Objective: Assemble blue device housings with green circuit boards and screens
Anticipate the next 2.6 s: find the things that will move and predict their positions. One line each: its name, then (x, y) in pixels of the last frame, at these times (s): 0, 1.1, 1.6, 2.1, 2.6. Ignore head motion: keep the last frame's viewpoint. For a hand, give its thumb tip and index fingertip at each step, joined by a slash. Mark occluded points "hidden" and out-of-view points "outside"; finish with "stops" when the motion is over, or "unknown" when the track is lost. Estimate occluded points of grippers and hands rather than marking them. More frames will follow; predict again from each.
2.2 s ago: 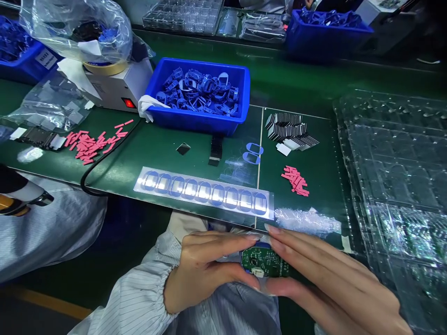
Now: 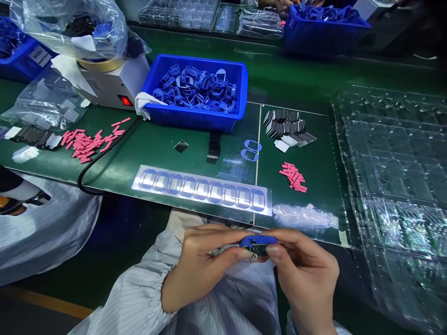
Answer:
blue housing with green circuit board: (258, 246) (253, 252) (253, 252) (258, 251) (273, 265)
left hand: (255, 257)/(261, 236) (260, 285)/(255, 234) (265, 281)/(258, 231) (264, 284)/(260, 225) (281, 293)/(282, 253)
right hand: (261, 244)/(264, 237) (261, 266)/(270, 236) (264, 261)/(270, 239) (263, 263)/(273, 237) (272, 269)/(291, 259)

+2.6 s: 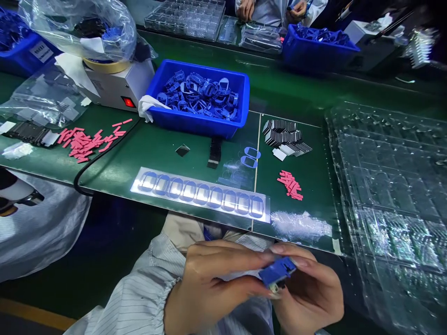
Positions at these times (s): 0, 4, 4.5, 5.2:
blue housing with green circuit board: (277, 273) (393, 57) stops
right hand: (274, 277)/(294, 267) (340, 102)/(345, 90) (318, 161)/(324, 145) (268, 162)/(259, 160)

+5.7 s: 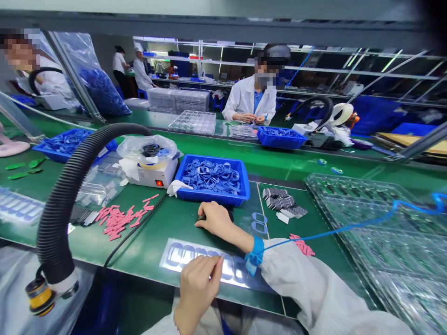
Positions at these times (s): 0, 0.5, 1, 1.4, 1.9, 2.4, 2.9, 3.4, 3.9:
dark rectangular screen: (219, 255) outside outside outside (296, 318) (294, 321) outside outside outside
left hand: (218, 259)/(223, 265) outside/(260, 334) outside outside (303, 329)/(293, 308) (298, 323)/(293, 310) outside outside outside
right hand: (194, 216)/(197, 212) outside outside outside outside outside/(326, 306) outside outside outside

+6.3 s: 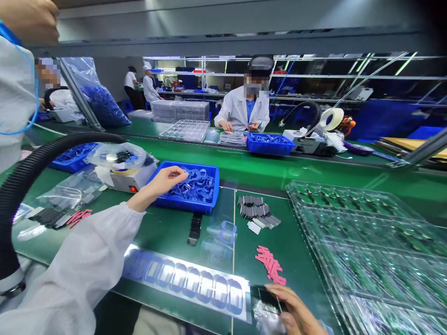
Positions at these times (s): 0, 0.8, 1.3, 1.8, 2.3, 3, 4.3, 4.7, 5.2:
dark rectangular screen: hidden hidden outside outside (185, 318) outside outside outside outside
blue housing frame: hidden outside outside outside (185, 319) outside outside outside outside
white backlight panel: hidden hidden hidden hidden (248, 230) (235, 269) outside outside outside
left hand: (189, 175)/(186, 180) outside/(222, 327) outside/(205, 326) outside/(205, 327) (176, 327)/(190, 299) outside outside outside outside

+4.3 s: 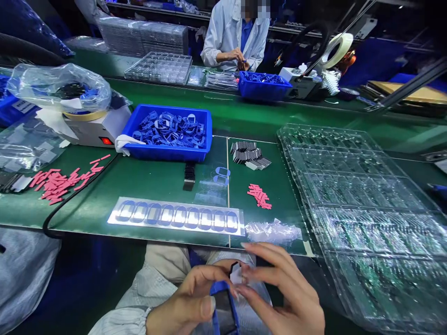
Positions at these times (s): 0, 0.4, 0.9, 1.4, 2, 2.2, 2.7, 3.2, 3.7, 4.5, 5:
dark rectangular screen: (223, 309) (218, 280) (150, 302) outside (50, 275) outside (66, 262) (154, 278) (188, 274) hidden hidden
blue housing frame: (224, 310) (218, 282) (148, 306) outside (50, 274) outside (66, 262) (154, 278) (188, 275) (199, 268) (189, 263)
white backlight panel: (237, 274) (231, 262) (182, 267) (31, 267) (64, 254) (20, 267) (84, 300) (201, 272) (239, 271) (196, 267) (188, 261)
left hand: (214, 310)/(235, 297) (208, 268)/(225, 268) (135, 302)/(170, 284) outside (43, 281)/(54, 260) outside (65, 262)/(63, 252) (141, 289)/(157, 257) (181, 285)/(186, 252) (196, 285)/(192, 254) (184, 269)/(185, 247)
right hand: (243, 283)/(243, 281) (265, 246)/(260, 242) (190, 263)/(175, 260) (37, 264)/(34, 266) (65, 251)/(57, 256) (25, 262)/(7, 274) (84, 306)/(90, 298) (213, 272)/(195, 265) (255, 277)/(232, 266) (213, 282)/(202, 271) (261, 207)/(265, 203)

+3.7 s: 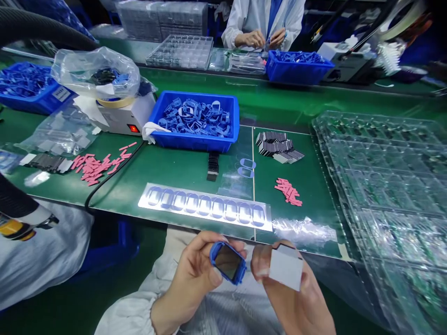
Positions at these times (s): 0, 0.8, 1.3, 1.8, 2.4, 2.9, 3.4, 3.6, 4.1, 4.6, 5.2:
blue housing frame: (228, 263) (234, 258) (221, 251) (220, 246) (236, 257) (236, 260) (237, 258) (238, 263) (247, 255) (243, 257) (220, 247)
white backlight panel: (286, 267) (235, 257) (221, 250) (220, 245) (236, 254) (236, 258) (236, 256) (237, 261) (247, 256) (240, 257) hidden
pink connector strip: hidden hidden (295, 200) (299, 202) (247, 268) (242, 276) (250, 263) (252, 267) hidden hidden hidden
clear sheet with two blue stickers: (247, 168) (247, 168) (247, 168) (247, 168) (247, 168) (247, 168) (247, 168) (247, 168) (247, 168) (247, 168) (241, 184)
left hand: (222, 273)/(223, 241) (234, 274)/(228, 243) (216, 256)/(215, 235) (213, 246)/(218, 231) (225, 251)/(235, 239) (228, 259)/(235, 241) (232, 269)/(228, 242) (231, 273)/(226, 245) (243, 273)/(255, 261) (224, 273)/(260, 268) (216, 245)/(221, 237)
right hand: (304, 276)/(272, 260) (246, 272)/(236, 260) (294, 202)/(297, 198) (306, 211)/(300, 206) (265, 261)/(250, 259) (255, 274)/(243, 265) (243, 275)/(250, 245) (245, 287)/(249, 249) (258, 271)/(256, 251) (251, 274)/(250, 256) (235, 277)/(233, 242)

